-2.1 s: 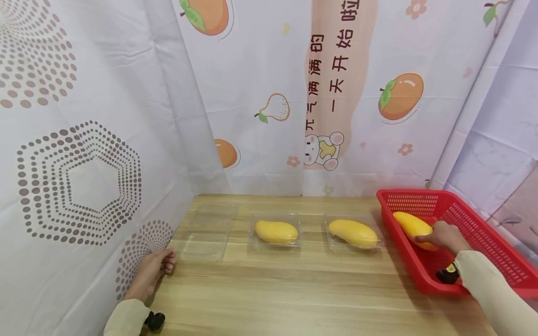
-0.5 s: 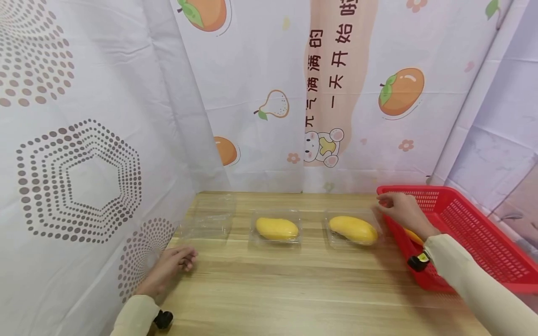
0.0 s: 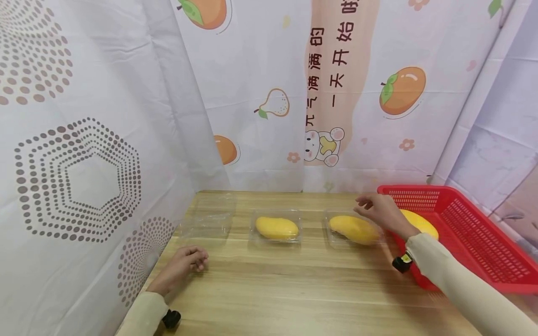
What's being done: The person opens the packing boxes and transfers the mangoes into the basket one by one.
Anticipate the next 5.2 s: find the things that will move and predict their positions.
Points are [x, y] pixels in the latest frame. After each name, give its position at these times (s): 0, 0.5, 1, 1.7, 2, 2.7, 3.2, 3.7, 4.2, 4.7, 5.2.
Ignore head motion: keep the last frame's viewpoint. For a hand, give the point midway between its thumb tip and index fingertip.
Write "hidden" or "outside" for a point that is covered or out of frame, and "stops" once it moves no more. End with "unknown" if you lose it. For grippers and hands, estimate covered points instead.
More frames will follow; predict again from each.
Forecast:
left hand: [203, 257] [211, 256] [220, 255] [230, 254] [237, 254] [241, 251] [244, 249] [247, 247] [245, 245] [246, 241] [248, 242]
right hand: [356, 208] [340, 212] [326, 217] [299, 223] [290, 228] [270, 236] [259, 241] [256, 240] [249, 239] stops

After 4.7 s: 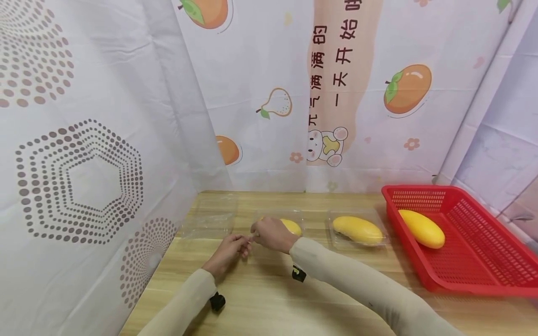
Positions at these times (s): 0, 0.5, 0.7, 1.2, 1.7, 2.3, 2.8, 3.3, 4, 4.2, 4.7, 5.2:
right hand: [249, 240] [249, 240] [252, 242] [252, 242] [254, 240] [253, 239] [254, 239] [264, 237] [272, 230] [272, 223] [281, 219] [291, 209]

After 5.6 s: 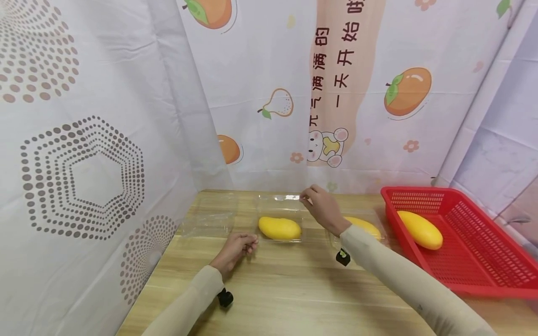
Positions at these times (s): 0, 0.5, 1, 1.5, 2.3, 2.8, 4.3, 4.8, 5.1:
right hand: [299, 201] [300, 196] [300, 191] [300, 187] [301, 189] [301, 197] [302, 210] stops

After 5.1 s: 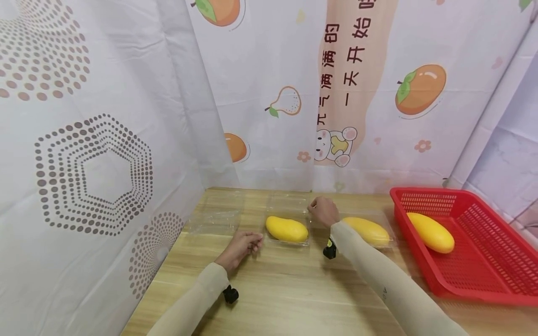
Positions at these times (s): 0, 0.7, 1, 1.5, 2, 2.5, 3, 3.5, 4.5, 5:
yellow mango: [287, 230] [287, 230] [287, 230] [287, 230] [284, 230] [285, 229] [284, 229] [283, 229] [284, 220] [287, 216]
right hand: [309, 210] [303, 211] [299, 215] [293, 223] [291, 237] [290, 238] [289, 239] [289, 236] [291, 225] [294, 222]

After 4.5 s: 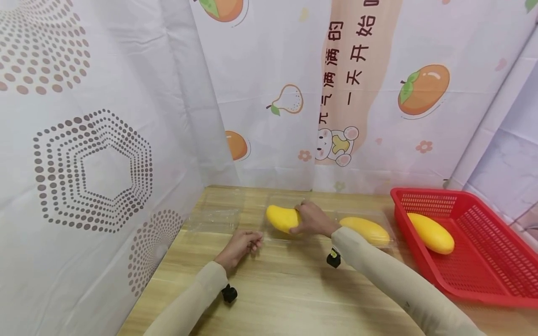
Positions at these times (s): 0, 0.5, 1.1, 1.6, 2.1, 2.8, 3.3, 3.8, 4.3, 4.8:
yellow mango: [284, 219] [287, 215] [293, 212] [299, 210] [306, 208] [319, 209] [325, 206] [334, 204] [342, 201] [351, 198]
right hand: [291, 224] [295, 221] [300, 217] [306, 216] [314, 216] [327, 217] [333, 217] [339, 211] [348, 210] [358, 210]

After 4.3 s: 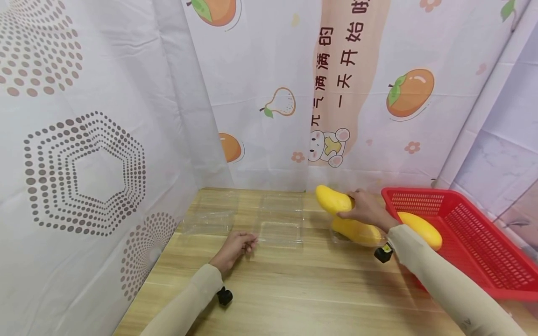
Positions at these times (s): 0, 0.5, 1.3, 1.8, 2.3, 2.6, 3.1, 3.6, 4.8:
yellow mango: [335, 201] [344, 198] [361, 198] [375, 199] [384, 199] [389, 198] [400, 201] [408, 201] [434, 212]
right hand: [341, 210] [350, 210] [368, 210] [379, 208] [390, 209] [395, 209] [405, 210] [412, 210] [443, 227]

